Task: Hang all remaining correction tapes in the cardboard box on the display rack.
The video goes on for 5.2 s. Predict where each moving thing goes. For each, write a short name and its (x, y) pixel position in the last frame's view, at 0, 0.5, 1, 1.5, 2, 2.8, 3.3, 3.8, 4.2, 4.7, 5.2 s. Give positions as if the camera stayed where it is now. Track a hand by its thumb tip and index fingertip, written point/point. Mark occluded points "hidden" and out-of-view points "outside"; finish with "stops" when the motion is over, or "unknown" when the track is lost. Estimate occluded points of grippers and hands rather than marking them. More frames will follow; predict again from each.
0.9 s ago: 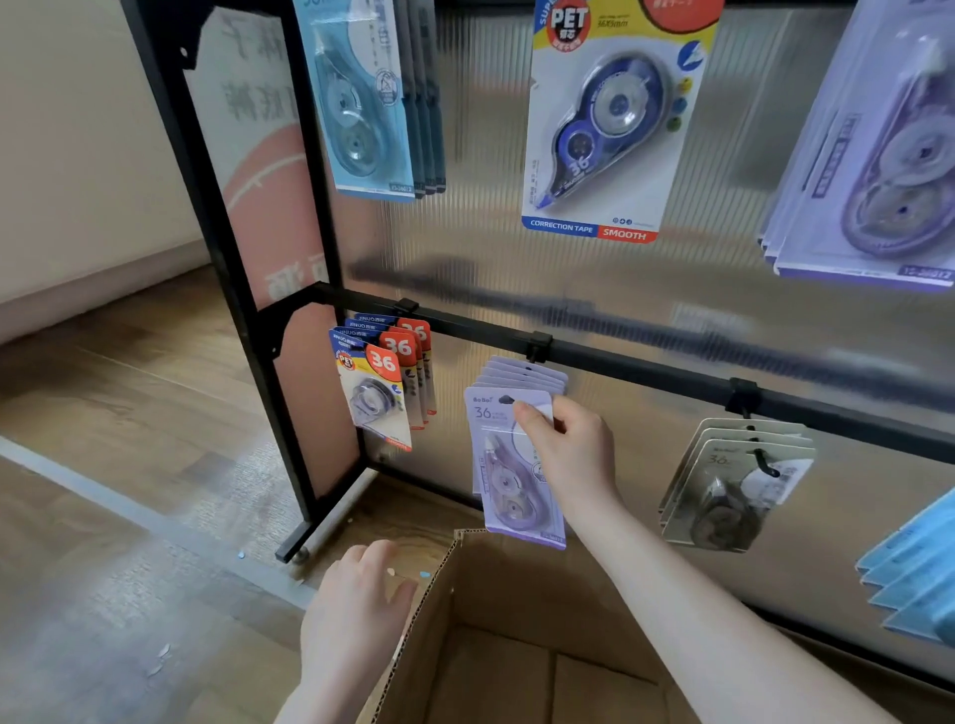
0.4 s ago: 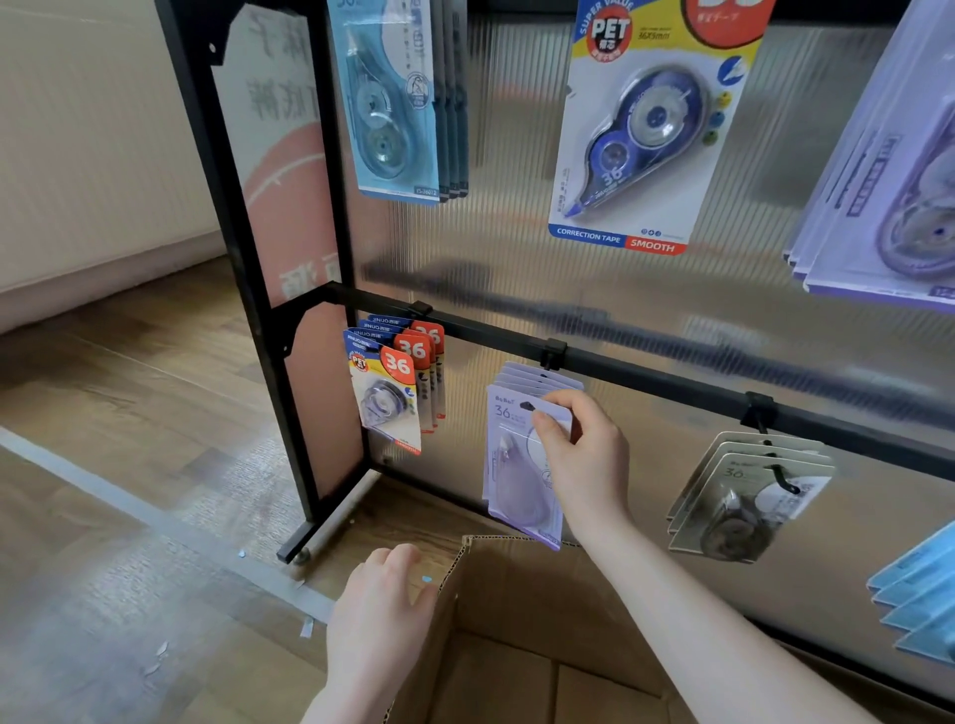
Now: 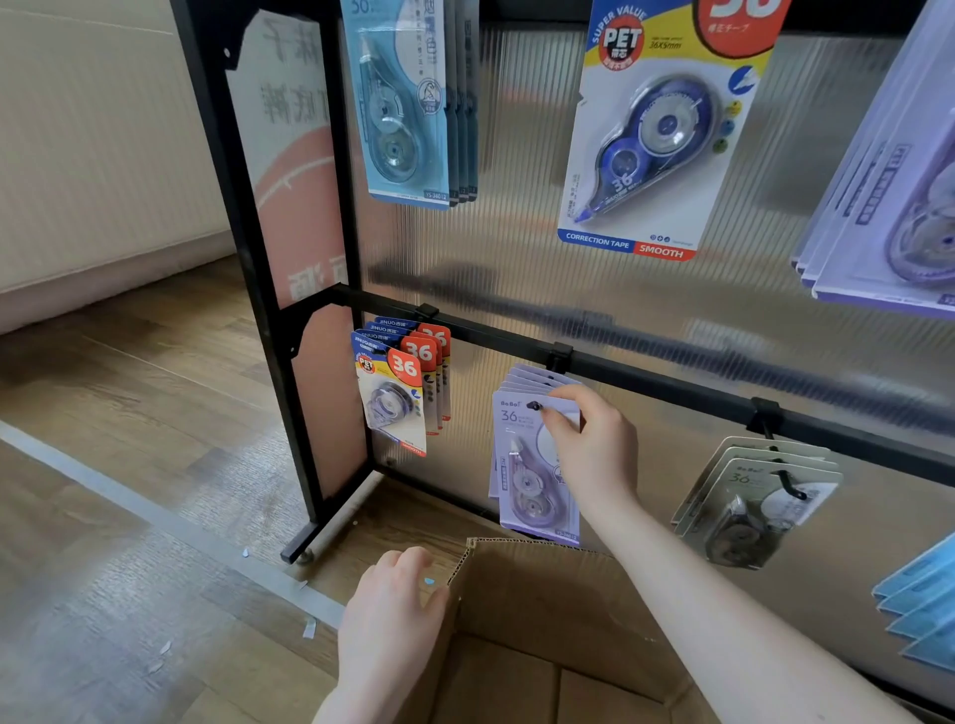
gray-green correction tape pack: hidden hidden outside outside outside outside outside (704, 677) (760, 585) (786, 562) (766, 549)
left hand: (447, 566)/(436, 539) (446, 568)/(435, 539) (494, 595)/(477, 545) outside/(592, 666) outside outside outside (681, 702)/(681, 667) (749, 606)/(740, 559) (776, 558)/(756, 523) (758, 547)/(732, 517)
right hand: (549, 403)/(549, 392) (572, 414)/(578, 387) (636, 576)/(644, 535) outside/(776, 695) outside/(802, 704) outside/(805, 696) outside/(811, 689) outside/(837, 679) outside/(846, 699) outside/(840, 685) outside/(838, 672)

